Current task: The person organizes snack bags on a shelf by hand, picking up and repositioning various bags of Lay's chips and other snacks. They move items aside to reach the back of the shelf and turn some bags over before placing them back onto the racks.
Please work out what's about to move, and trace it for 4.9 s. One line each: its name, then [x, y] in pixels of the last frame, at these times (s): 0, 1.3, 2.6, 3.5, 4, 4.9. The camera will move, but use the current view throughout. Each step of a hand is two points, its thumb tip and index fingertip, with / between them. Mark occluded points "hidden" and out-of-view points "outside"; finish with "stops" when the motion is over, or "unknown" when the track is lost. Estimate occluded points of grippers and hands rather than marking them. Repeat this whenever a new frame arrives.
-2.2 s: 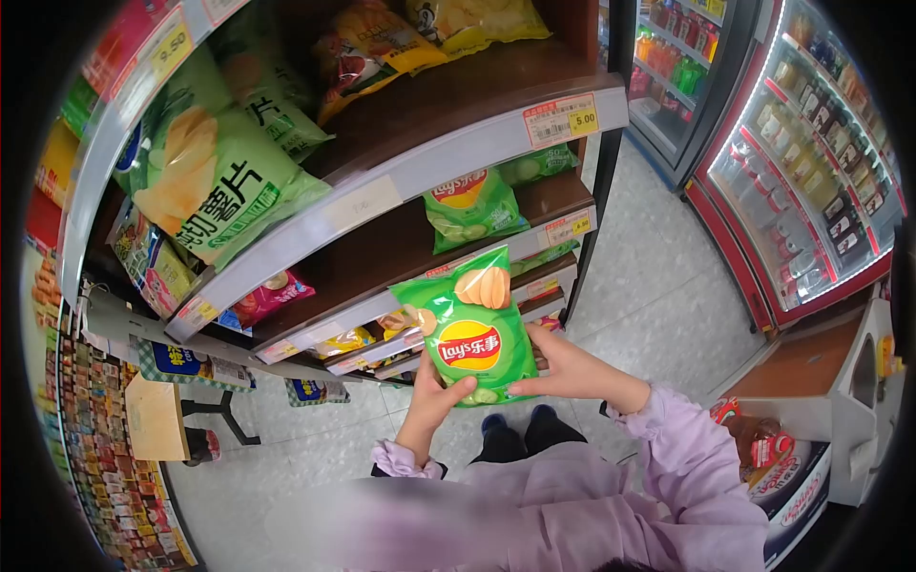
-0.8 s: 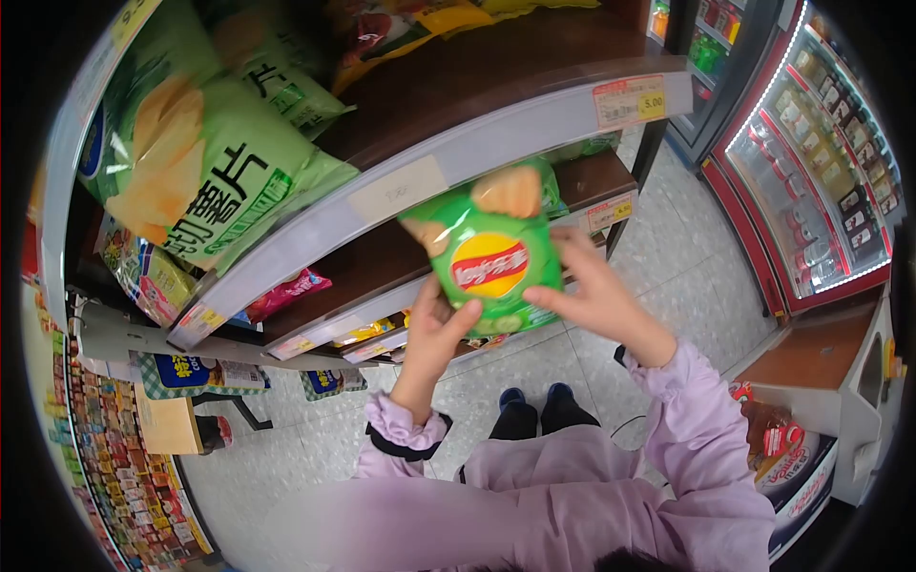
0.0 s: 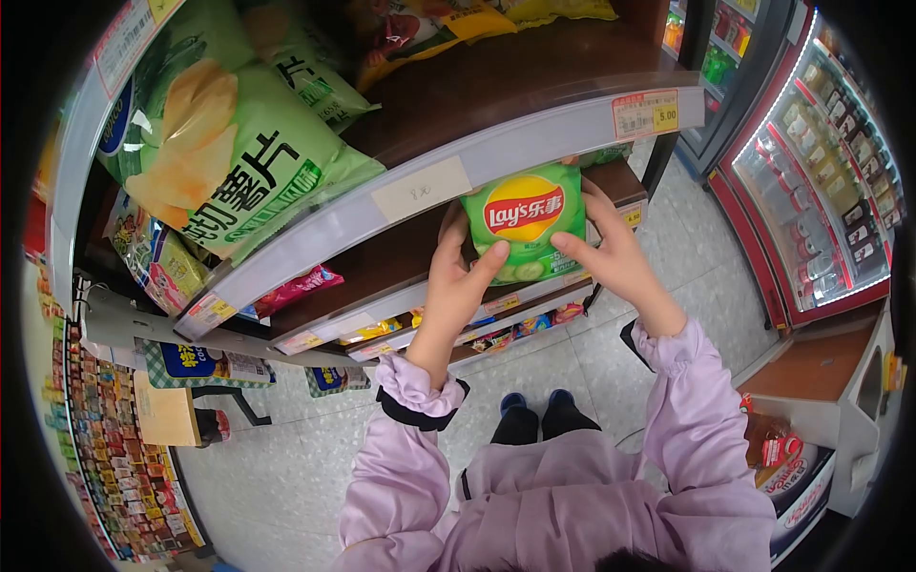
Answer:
small green Lay's chip bag: [524, 217] hidden [455, 184] stops
green Lay's bag with red banner: [573, 264] [573, 264] [573, 264] [567, 264] [565, 265] [551, 267]
left hand: [505, 247]/[481, 204] [409, 193]/[405, 180] [431, 279]/[417, 251] [526, 279]/[516, 257] [551, 255]/[536, 235] [535, 258]/[518, 242]
right hand: [556, 239]/[562, 189] [460, 161]/[458, 149] [531, 273]/[530, 224] [587, 235]/[592, 213] [588, 237]/[590, 218] [570, 247]/[575, 225]

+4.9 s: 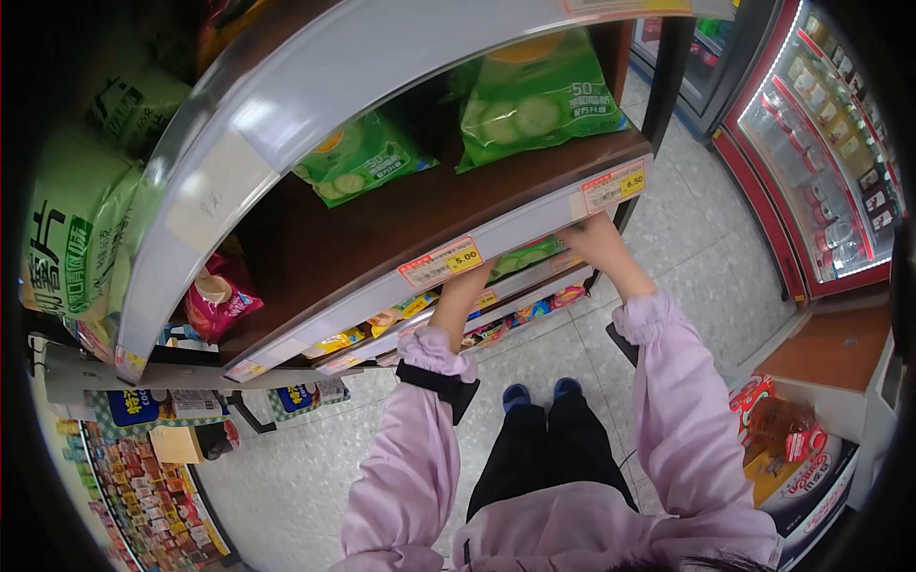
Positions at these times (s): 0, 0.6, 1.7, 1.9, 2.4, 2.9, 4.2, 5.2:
green Lay's bag with red banner: [527, 256] [528, 254] [404, 320] stops
pastel snack bag with pink pony: [69, 312] [69, 312] [69, 312] [69, 312] [69, 312] [69, 312] [84, 372] [76, 295]
left hand: [506, 246]/[485, 226] [506, 256]/[494, 238] [218, 236]/[216, 208] [236, 226]/[226, 201] [275, 222]/[257, 203] [220, 236]/[232, 206] [85, 435]/[77, 413] [75, 330]/[60, 320]
right hand: [550, 228]/[555, 198] [561, 233]/[566, 201] [218, 233]/[220, 199] [189, 184]/[192, 152] [182, 187]/[186, 154] [196, 238]/[197, 196] [104, 454]/[83, 407] [84, 322]/[73, 285]

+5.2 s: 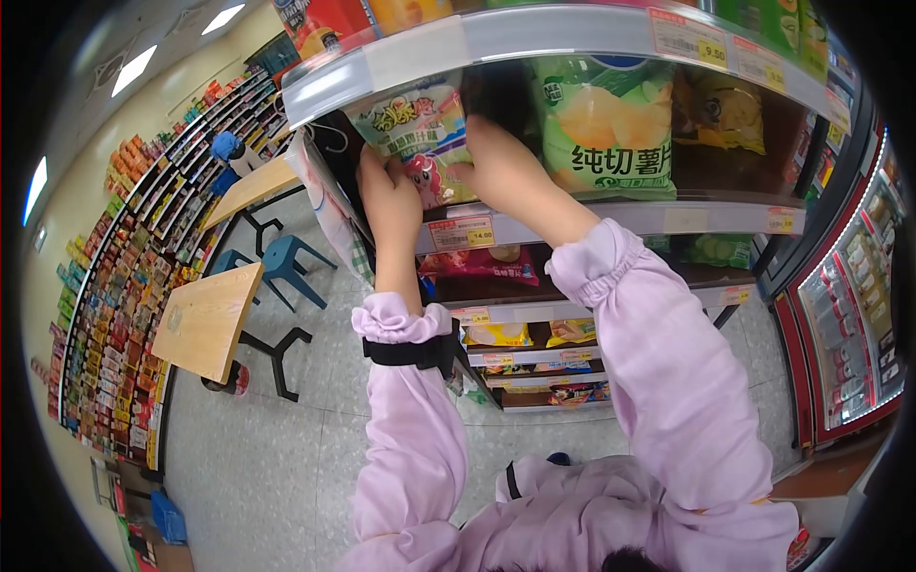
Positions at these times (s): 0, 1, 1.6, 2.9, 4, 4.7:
green Lay's bag with red banner: [700, 298] [700, 298] [674, 322] [693, 369] [624, 325] [593, 266]
left hand: [394, 159]/[373, 135] [588, 334]/[597, 316] [657, 323]/[648, 311] [674, 419]/[659, 390] [597, 403]/[562, 342] [577, 301]/[540, 245]
right hand: [453, 167]/[468, 137] [622, 357]/[614, 329] [693, 316]/[702, 300] [696, 424]/[703, 407] [664, 396]/[659, 360] [628, 293]/[625, 267]

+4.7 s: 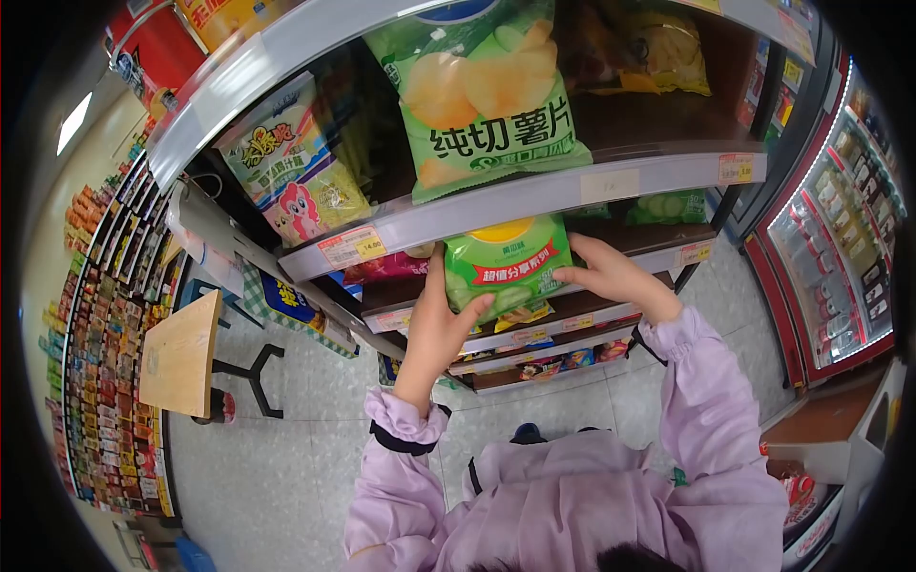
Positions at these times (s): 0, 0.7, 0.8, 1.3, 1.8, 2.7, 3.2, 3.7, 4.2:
green Lay's bag with red banner: [505, 255] [510, 241] [513, 242] [529, 240] [530, 233] [516, 226] [498, 232] [515, 232] [504, 235]
left hand: [491, 298]/[440, 242] [494, 251]/[466, 226] [497, 245]/[474, 226] [493, 242]/[474, 225] [491, 228]/[479, 212] [503, 252]/[478, 217] [546, 245]/[547, 204] [522, 225]/[541, 205] [545, 259]/[568, 224]
right hand: [555, 277]/[550, 246] [553, 240]/[546, 201] [558, 236]/[549, 202] [611, 214]/[618, 202] [615, 190]/[611, 181] [552, 231]/[553, 205] [602, 207]/[613, 187] [611, 177]/[608, 163] [627, 220]/[626, 194]

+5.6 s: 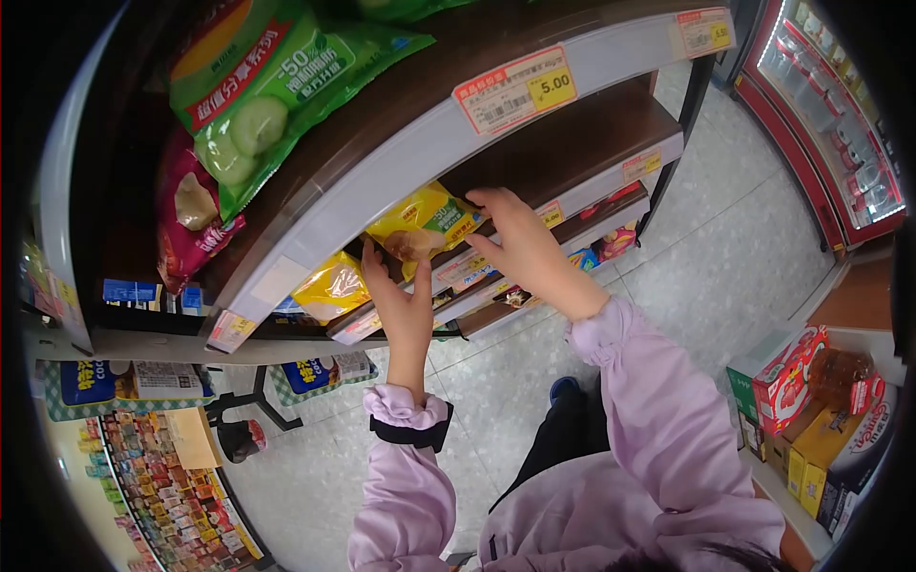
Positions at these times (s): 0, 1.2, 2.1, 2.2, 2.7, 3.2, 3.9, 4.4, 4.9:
green Lay's bag with black top: hidden hidden [625, 182] [621, 193] [615, 201] [611, 205] [635, 268] [690, 245] [717, 213]
left hand: [424, 260]/[373, 239] [571, 104]/[549, 87] [624, 266]/[595, 216] [622, 278]/[591, 225] [588, 253]/[582, 227] [564, 196]/[573, 198] [586, 288]/[583, 269] [618, 293]/[598, 245] [571, 241]/[599, 208]
right hand: [474, 238]/[476, 198] [575, 44]/[573, 30] [671, 232]/[658, 198] [679, 222]/[655, 203] [670, 209]/[638, 205] [659, 177]/[629, 216] [698, 326]/[671, 271] [779, 354]/[740, 249] [822, 336]/[770, 231]

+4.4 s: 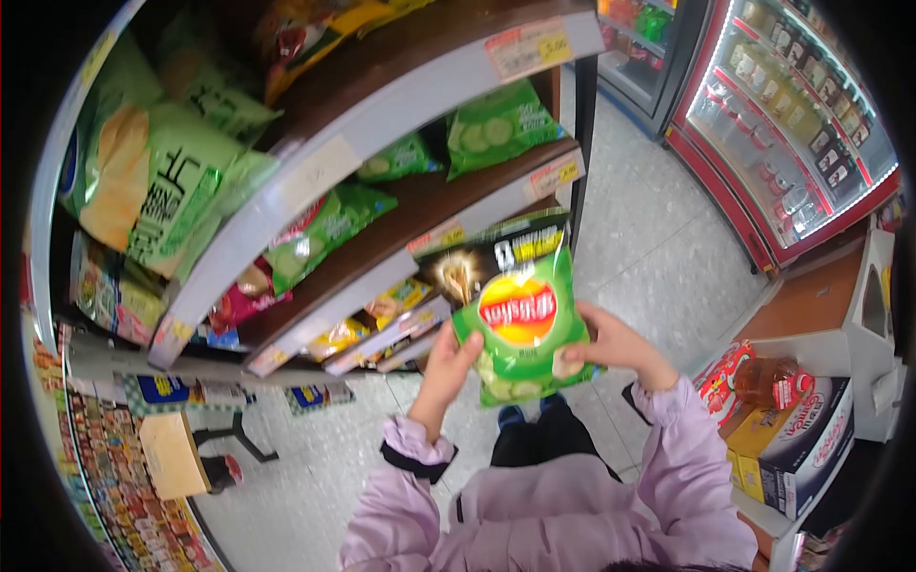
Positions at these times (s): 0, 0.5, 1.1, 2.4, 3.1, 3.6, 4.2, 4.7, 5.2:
green Lay's bag with black top: [515, 312] [513, 302] [467, 256] [449, 192] [439, 171] [434, 170] [419, 173] [432, 157] [487, 119]
large green Lay's cucumber chip bag: [498, 126] [498, 126] [498, 126] [517, 130] [519, 113] [519, 115] [519, 115] [519, 115] hidden
left hand: [479, 335]/[476, 313] [449, 318]/[468, 300] [403, 271]/[423, 256] [400, 198]/[395, 189] [377, 167]/[370, 162] [368, 175]/[365, 167] [367, 214]/[368, 192] [391, 194]/[373, 167] [442, 130]/[428, 107]
right hand: [562, 360]/[550, 310] [567, 349]/[553, 303] [516, 306]/[506, 261] [523, 107]/[521, 94] [563, 154]/[557, 119] [521, 186]/[512, 145] [486, 187]/[483, 147] [505, 200]/[499, 143] [536, 154]/[539, 109]

